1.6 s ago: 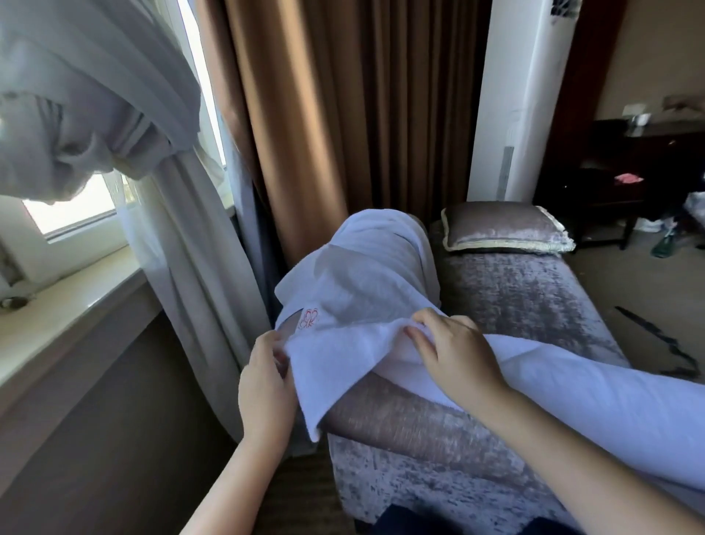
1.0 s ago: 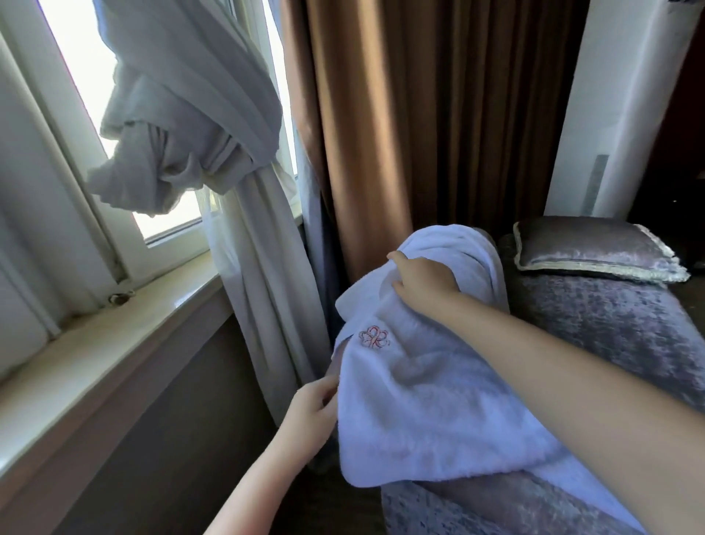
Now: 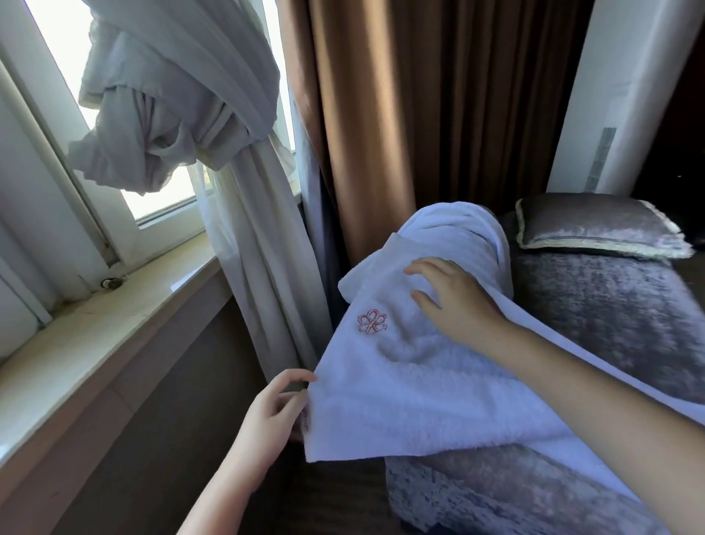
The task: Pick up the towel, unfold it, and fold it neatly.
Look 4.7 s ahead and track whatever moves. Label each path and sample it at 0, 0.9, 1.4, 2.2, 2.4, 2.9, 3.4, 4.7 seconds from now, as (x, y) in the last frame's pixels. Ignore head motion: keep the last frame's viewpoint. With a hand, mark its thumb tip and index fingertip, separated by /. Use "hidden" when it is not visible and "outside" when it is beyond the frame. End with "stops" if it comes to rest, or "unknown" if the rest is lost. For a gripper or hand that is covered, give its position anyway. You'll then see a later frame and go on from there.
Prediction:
white towel with red flower emblem: (518, 403) (570, 407) (587, 400) (592, 413) (608, 412) (613, 429) (607, 428) (602, 407)
left hand: (300, 391)/(319, 386) (335, 269)/(334, 276) (324, 328)/(335, 340) (313, 338)/(320, 346) (317, 335)/(323, 345) (492, 339)/(492, 328) (610, 369)/(610, 381) (636, 304)/(637, 310)
right hand: (414, 290)/(405, 269) (517, 307)/(517, 302) (485, 428)/(497, 411) (496, 444)/(499, 451) (536, 443)/(536, 446) outside outside outside

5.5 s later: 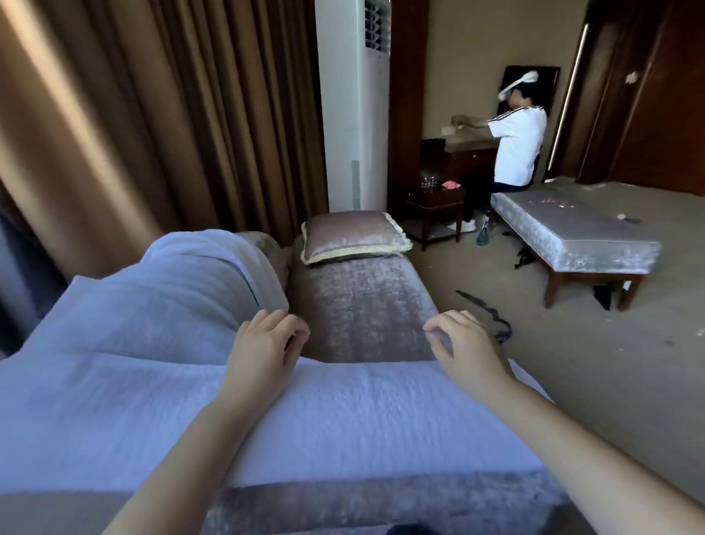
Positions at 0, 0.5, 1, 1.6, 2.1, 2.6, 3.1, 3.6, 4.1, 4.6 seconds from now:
white towel with red flower emblem: (292, 414) (290, 424) (290, 419) (297, 419) (306, 421) (310, 400) (306, 390) (285, 427) (283, 429) (266, 422)
left hand: (299, 334)/(301, 339) (275, 435)/(271, 435) (274, 451)/(273, 456) (308, 346)/(308, 352) (328, 343)/(319, 344) (326, 302)/(326, 308) (315, 292)/(317, 292) (273, 362)/(258, 365) (268, 458)/(264, 473) (392, 429)/(366, 369)
right hand: (433, 337)/(428, 336) (461, 441)/(473, 446) (479, 468)/(487, 473) (518, 365)/(519, 390) (423, 307)/(423, 323) (418, 324)/(400, 303) (431, 315)/(439, 319) (562, 380)/(545, 376) (588, 469)/(569, 466) (599, 459)/(567, 449)

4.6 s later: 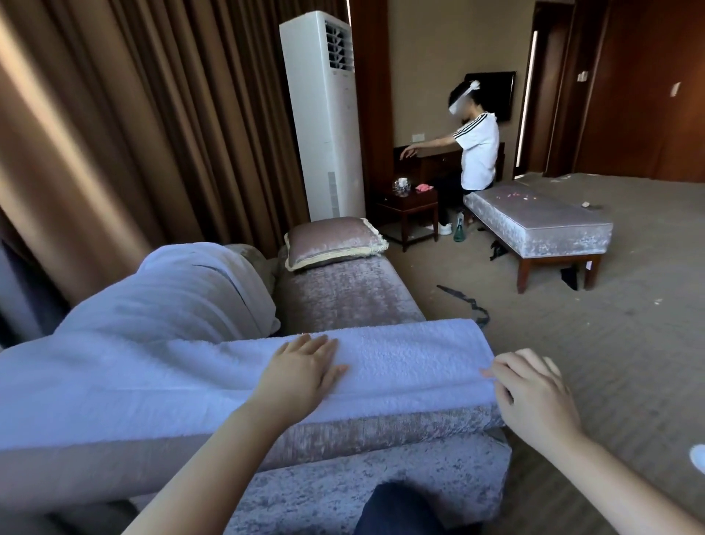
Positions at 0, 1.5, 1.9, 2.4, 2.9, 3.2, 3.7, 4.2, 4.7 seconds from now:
white towel with red flower emblem: (253, 375) (274, 381) (267, 370) (265, 369) (240, 388) (233, 384) (234, 384) (241, 377) (251, 364)
left hand: (344, 360)/(333, 334) (77, 397)/(69, 368) (31, 415)/(29, 396) outside/(6, 376) outside (41, 348)/(32, 369) (10, 342)/outside (58, 396)/(75, 360) (7, 388)/(1, 386)
right hand: (507, 376)/(489, 375) (287, 364)/(282, 354) (201, 397)/(173, 398) (191, 399)/(157, 399) (213, 329)/(220, 342) (208, 330)/(230, 344) (211, 328)/(234, 335) (128, 394)/(166, 368) (146, 389)/(149, 383)

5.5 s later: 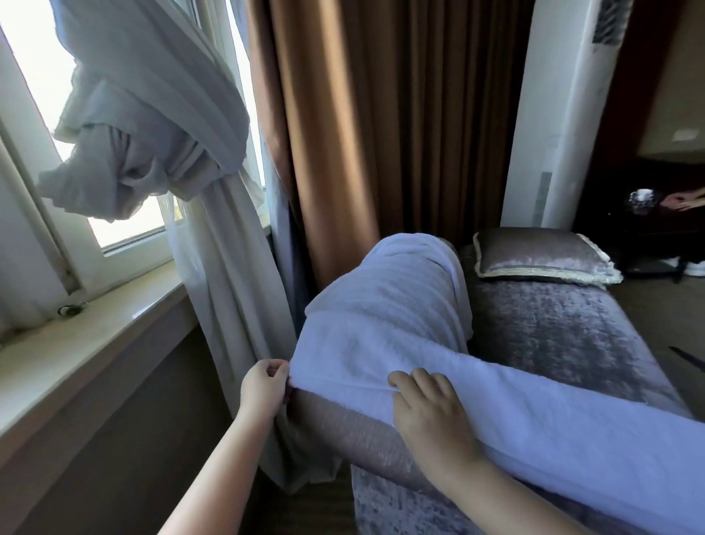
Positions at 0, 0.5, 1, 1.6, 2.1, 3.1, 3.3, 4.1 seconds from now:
white towel with red flower emblem: (507, 414) (513, 418) (519, 420) (508, 407) (519, 417) (519, 418) (526, 427) (553, 444)
left hand: (282, 363)/(288, 366) (272, 357)/(274, 363) (284, 336)/(290, 354) (301, 324)/(305, 346) (285, 355)/(273, 381) (292, 330)/(288, 339) (295, 343)/(286, 330) (591, 395)/(568, 398)
right hand: (421, 396)/(406, 419) (412, 423)/(400, 435) (431, 366)/(422, 368) (401, 366)/(414, 348) (418, 432)/(428, 414) (422, 369)/(429, 357) (426, 363)/(429, 361) outside

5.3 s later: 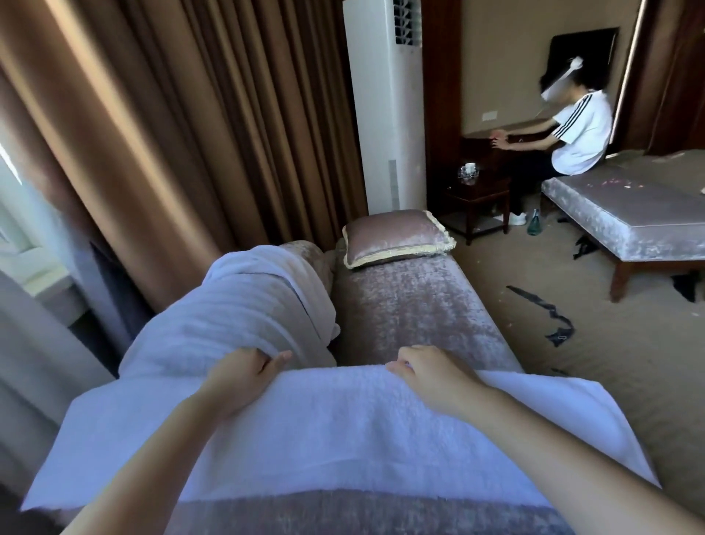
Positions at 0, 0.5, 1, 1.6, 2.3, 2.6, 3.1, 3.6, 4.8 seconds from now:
white towel with red flower emblem: (342, 430) (351, 434) (342, 432) (364, 434) (364, 432) (378, 433) (318, 451) (329, 439) (276, 433)
left hand: (289, 349)/(267, 381) (349, 392)/(350, 379) (457, 428)/(448, 383) (526, 438)/(504, 383) (526, 436)/(508, 385) (555, 453)/(540, 389) (477, 289)/(476, 325) (399, 312)/(395, 332) (374, 401)/(357, 393)
right hand: (388, 362)/(408, 379) (386, 423)/(381, 400) (561, 391)/(544, 369) (587, 400)/(582, 383) (603, 382)/(625, 399) (658, 386)/(670, 405) (470, 339)/(468, 311) (482, 431)/(506, 392) (392, 461)/(396, 385)

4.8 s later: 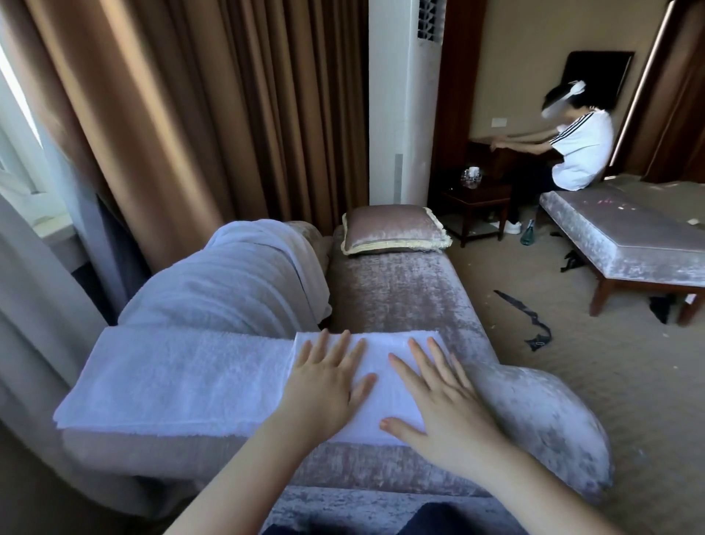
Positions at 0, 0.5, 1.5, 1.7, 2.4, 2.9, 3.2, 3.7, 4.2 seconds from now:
white towel with red flower emblem: (275, 384) (268, 386) (301, 391) (300, 391) (302, 389) (301, 389) (304, 388) (301, 388) (297, 387)
left hand: (368, 365)/(350, 360) (366, 367)/(351, 360) (85, 399)/(71, 413) (83, 394)/(62, 395) (86, 387)/(79, 385) (92, 369)/(87, 367) (86, 366)/(87, 377) (92, 368)/(76, 392) (80, 355)/(91, 365)
right hand: (381, 414)/(389, 354) (383, 362)/(384, 339) (292, 366)/(302, 356) (293, 365)/(302, 353) (294, 366)/(301, 351) (294, 366)/(302, 351) (294, 366)/(301, 351) (294, 366)/(301, 355) (292, 374)/(304, 367)

